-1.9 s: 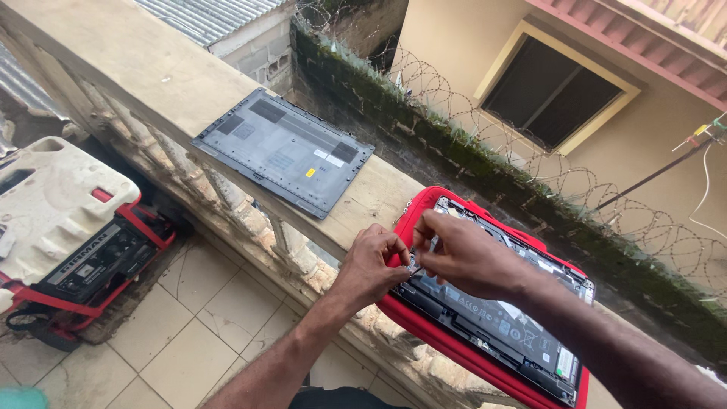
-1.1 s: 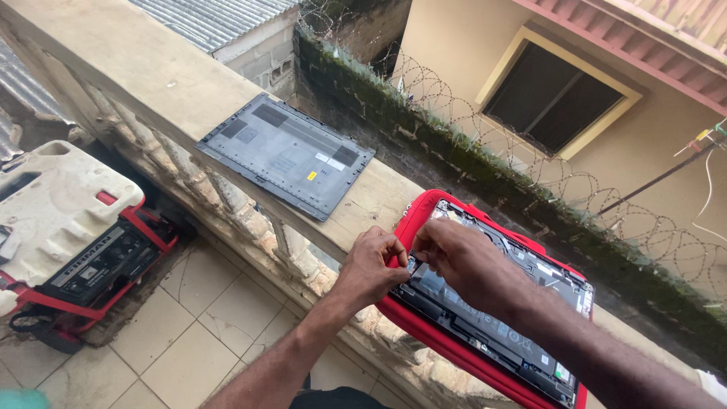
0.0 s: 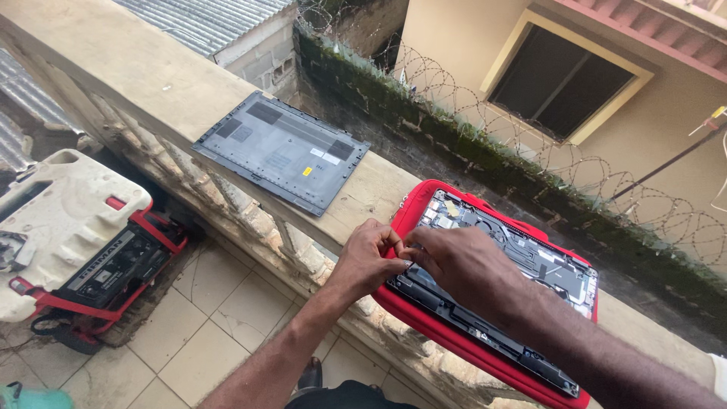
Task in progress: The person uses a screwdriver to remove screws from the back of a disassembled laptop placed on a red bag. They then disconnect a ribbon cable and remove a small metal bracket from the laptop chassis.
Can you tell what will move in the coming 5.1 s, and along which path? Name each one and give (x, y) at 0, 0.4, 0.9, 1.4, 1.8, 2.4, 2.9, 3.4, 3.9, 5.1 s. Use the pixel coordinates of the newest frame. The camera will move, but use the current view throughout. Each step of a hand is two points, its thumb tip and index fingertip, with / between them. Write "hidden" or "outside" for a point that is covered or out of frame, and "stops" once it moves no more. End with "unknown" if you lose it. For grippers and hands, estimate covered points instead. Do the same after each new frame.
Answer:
small thin screwdriver: (409, 265) (413, 266) (414, 266) (411, 266) (407, 266) (400, 265) (403, 265) (406, 265) hidden (459, 249)
left hand: (404, 268)/(396, 259) (402, 266)/(399, 258) (398, 268)/(395, 259) (399, 271)/(400, 260) (396, 270)/(400, 263) (414, 277)/(412, 270) (402, 273)/(409, 265) (396, 259)/(400, 251) (409, 268)/(409, 262) (407, 265)/(409, 260)
right hand: (413, 259)/(410, 251) (423, 258)/(422, 260) (431, 262)/(426, 257) (431, 251)/(419, 248) (429, 258)/(406, 246) (418, 259)/(410, 243) (420, 265)/(416, 257) (433, 257)/(414, 245) (421, 264)/(414, 252) (486, 272)/(475, 256)

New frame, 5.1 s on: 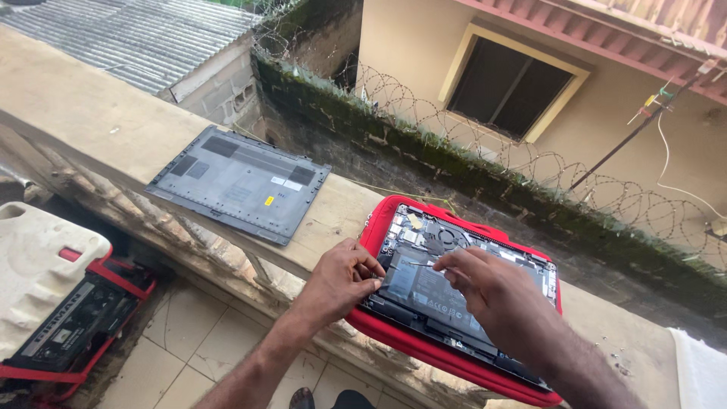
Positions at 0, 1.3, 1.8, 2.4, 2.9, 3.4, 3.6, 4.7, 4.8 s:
small thin screwdriver: (424, 265) (643, 322) (641, 378) (614, 345) (634, 330) (546, 281) (516, 269) (403, 234) (404, 235)
tiny screw: hidden hidden hidden hidden (598, 329) (516, 296) (486, 284) hidden hidden
left hand: (378, 285)/(380, 278) (500, 303)/(508, 281) (583, 365)/(589, 351) (575, 365)/(580, 351) (580, 353)/(586, 342) (512, 307)/(522, 295) (476, 293)/(483, 283) (386, 237)/(385, 235) (386, 238)/(385, 235)
right hand: (452, 285)/(440, 269) (639, 346)/(628, 337) (631, 390)/(632, 384) (615, 355)/(615, 348) (607, 333)/(597, 334) (520, 300)/(511, 303) (489, 286)/(480, 289) (428, 240)/(417, 230) (429, 241)/(419, 231)

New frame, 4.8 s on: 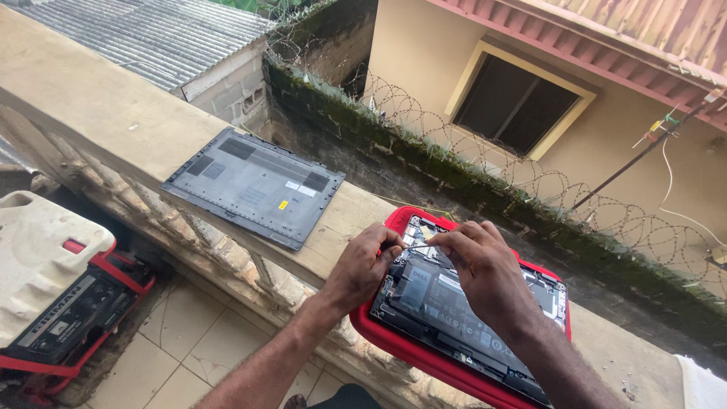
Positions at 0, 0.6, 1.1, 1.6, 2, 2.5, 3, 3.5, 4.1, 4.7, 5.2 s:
small thin screwdriver: (418, 245) (429, 242) (420, 244) (424, 257) (420, 254) (409, 259) (409, 249) (397, 247) (393, 251) stops
right hand: (443, 253)/(433, 243) (439, 251)/(434, 242) (433, 257)/(434, 249) (424, 268)/(424, 258) (420, 269)/(422, 257) (410, 263)/(412, 256) (411, 256)/(410, 259) (408, 252)/(413, 258) (405, 259)/(406, 253) stops

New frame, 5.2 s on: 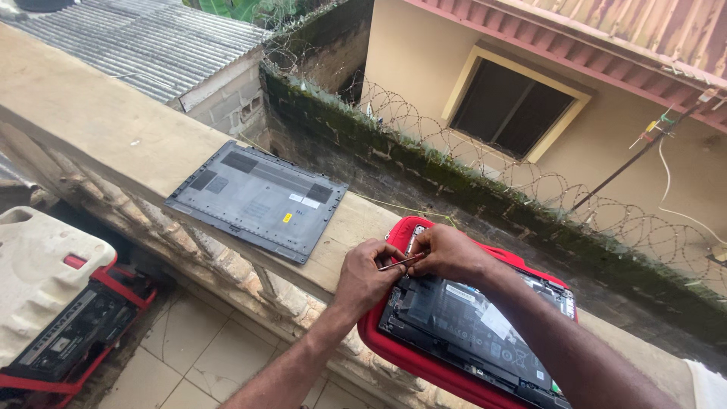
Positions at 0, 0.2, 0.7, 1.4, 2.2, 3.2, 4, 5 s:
small thin screwdriver: (399, 264) (402, 263) (415, 251) (423, 261) (422, 263) (407, 261) (411, 260) (405, 264)
right hand: (414, 271)/(415, 265) (415, 272)/(412, 270) (434, 260)/(426, 252) (440, 261)/(430, 252) (437, 265)/(425, 256) (404, 249)/(404, 242) (422, 245)/(407, 238) (405, 251)/(402, 244)

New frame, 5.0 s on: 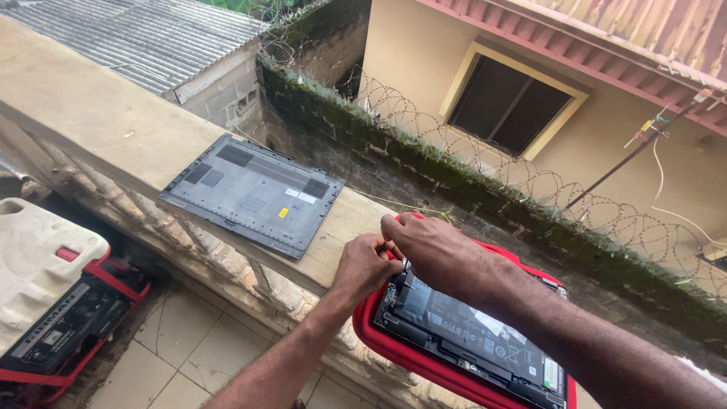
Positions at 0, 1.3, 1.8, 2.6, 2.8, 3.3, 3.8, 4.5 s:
left hand: (397, 266)/(398, 260) (399, 267)/(400, 259) (397, 268)/(403, 260) (399, 255)/(402, 254) (410, 258)/(417, 248) (403, 258)/(407, 247) (402, 261)/(401, 256) (401, 263)/(398, 258)

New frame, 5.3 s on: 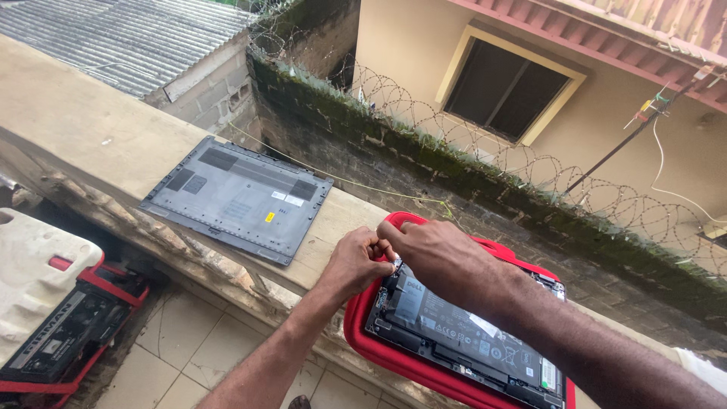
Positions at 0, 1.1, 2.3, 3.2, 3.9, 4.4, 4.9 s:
small thin screwdriver: (398, 265) (396, 262) (398, 262) (393, 258) (388, 247) (401, 245) (405, 248)
right hand: (400, 254)/(398, 242) (400, 249)/(396, 239) (406, 247)/(406, 239) (409, 275)/(405, 272) (392, 280)/(400, 274) (392, 274)/(404, 271) (403, 267)/(412, 267)

